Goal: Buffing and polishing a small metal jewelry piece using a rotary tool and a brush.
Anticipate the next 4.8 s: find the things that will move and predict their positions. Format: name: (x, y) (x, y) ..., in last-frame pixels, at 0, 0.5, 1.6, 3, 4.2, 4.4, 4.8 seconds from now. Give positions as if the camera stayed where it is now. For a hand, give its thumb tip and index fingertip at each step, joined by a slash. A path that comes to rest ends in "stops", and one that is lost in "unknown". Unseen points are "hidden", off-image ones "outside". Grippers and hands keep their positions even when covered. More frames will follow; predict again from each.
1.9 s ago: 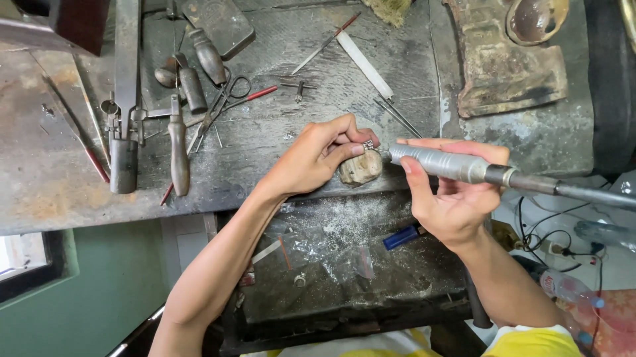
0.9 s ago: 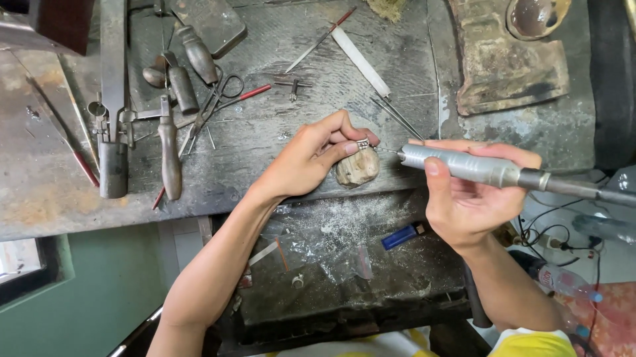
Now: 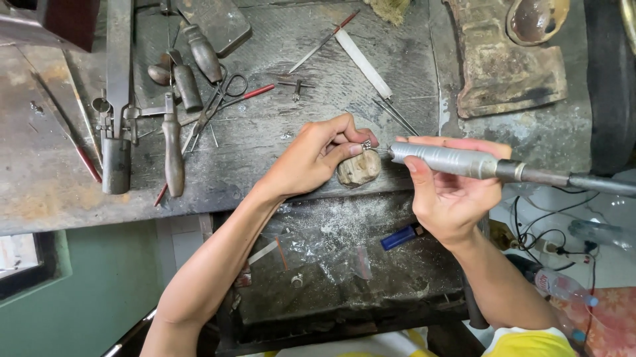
silver rotary tool handpiece: (458, 162) (456, 168) (480, 167) (458, 177) (466, 171) (459, 173) (452, 181)
left hand: (360, 146)/(352, 148) (360, 146)/(352, 147) (361, 145)/(369, 136) (360, 147)/(353, 147) stops
right hand: (407, 157)/(450, 140) (402, 158)/(442, 141) (433, 169)/(470, 157) (404, 167)/(444, 149) (415, 167)/(447, 154) (410, 166)/(448, 155) (399, 169)/(442, 154)

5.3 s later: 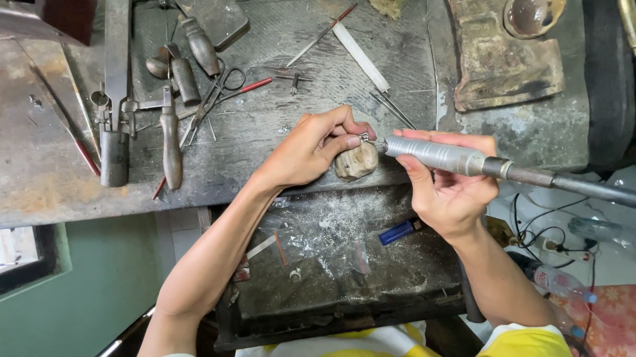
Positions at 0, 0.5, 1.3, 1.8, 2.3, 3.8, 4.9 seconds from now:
silver rotary tool handpiece: (448, 158) (491, 145) (497, 32) (491, 61) (491, 61) (491, 61) (481, 107)
small silver ring: (364, 137) (362, 137) (347, 135) (326, 183) (321, 208) (346, 124) (363, 137)
yellow-handled paintbrush: (387, 6) (387, 6) (387, 6) outside (409, 127) outside outside
left hand: (356, 139)/(352, 141) (355, 137)/(358, 134) (349, 145)/(339, 117) (323, 195)/(313, 171) (324, 219)/(311, 200) (340, 132)/(352, 119) (355, 135)/(369, 131)
right hand: (398, 155)/(437, 141) (436, 150)/(475, 137) (523, 81)/(523, 53) outside (390, 136)/(438, 92) outside (476, 133)/(500, 131)

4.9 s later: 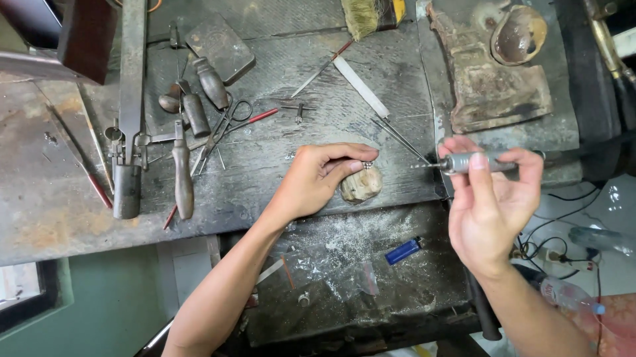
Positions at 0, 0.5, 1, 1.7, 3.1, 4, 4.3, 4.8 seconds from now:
silver rotary tool handpiece: (492, 162) (488, 164) (466, 187) (453, 193) (463, 198) (483, 189) (479, 186) (478, 184)
small silver ring: (368, 165) (368, 163) (370, 165) (371, 165) (372, 166) (369, 160) (367, 157) (359, 148)
left hand: (360, 163)/(374, 159) (363, 164)/(363, 167) (364, 165)/(354, 169) (364, 167)/(355, 167) (364, 165)/(356, 168) (363, 162)/(371, 149) (362, 161)/(374, 152) (350, 148)/(360, 136)
right hand: (477, 160)/(499, 158) (444, 170)/(478, 153) (424, 182)/(464, 173) (414, 181)/(454, 174) (404, 183)/(448, 171) (435, 184)/(475, 175) (437, 183)/(474, 173) (441, 181)/(478, 173)

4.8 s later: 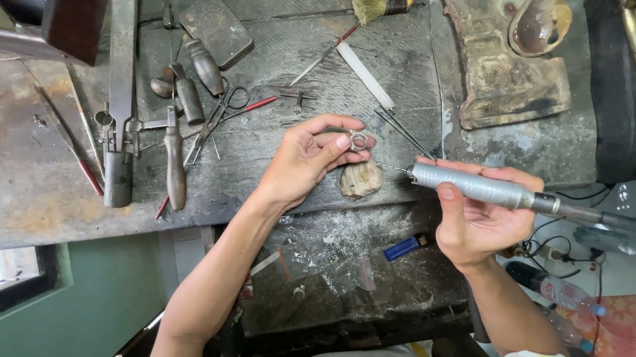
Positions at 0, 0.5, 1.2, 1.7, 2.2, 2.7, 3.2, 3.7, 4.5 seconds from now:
silver rotary tool handpiece: (484, 189) (484, 188) (517, 57) (527, 68) (527, 68) (527, 68) (527, 68) (527, 68) (519, 58)
small silver ring: (359, 142) (356, 144) (357, 149) (351, 162) (346, 209) (340, 222) (330, 211) (358, 156) (361, 157)
yellow-handled paintbrush: (387, 7) (387, 7) (387, 7) (387, 7) outside (403, 215) (430, 147) outside outside
left hand: (349, 141)/(360, 129) (348, 142)/(362, 133) (361, 165)/(356, 126) (359, 182)/(350, 141) (352, 228)/(343, 190) (339, 232)/(340, 214) (328, 219)/(330, 204) (357, 165)/(363, 148) (355, 162)/(363, 155)
right hand: (444, 181)/(485, 173) (448, 180)/(488, 172) (532, 64)/(530, 68) (354, 5)/outside outside (397, 222)/(414, 206) (419, 146)/(443, 127) unknown

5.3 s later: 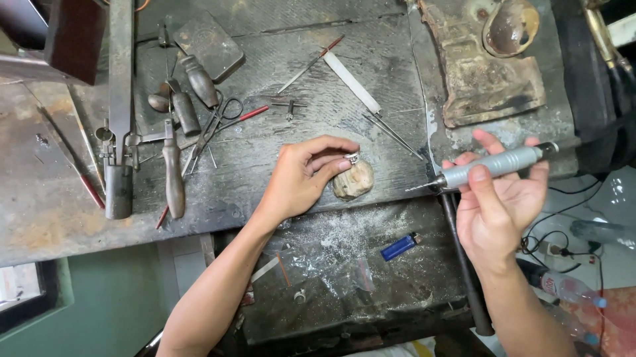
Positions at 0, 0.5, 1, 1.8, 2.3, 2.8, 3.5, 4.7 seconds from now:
silver rotary tool handpiece: (494, 166) (447, 174) (437, 184) (437, 182) (438, 177) stops
left hand: (349, 164)/(356, 149) (347, 163)/(342, 167) stops
right hand: (474, 168)/(519, 145) (416, 176)/(457, 171) (404, 184)/(446, 180) (404, 183)/(447, 178) (402, 178)/(442, 171) (393, 173)/(434, 161) (387, 175)/(428, 165) (395, 175)/(435, 166)

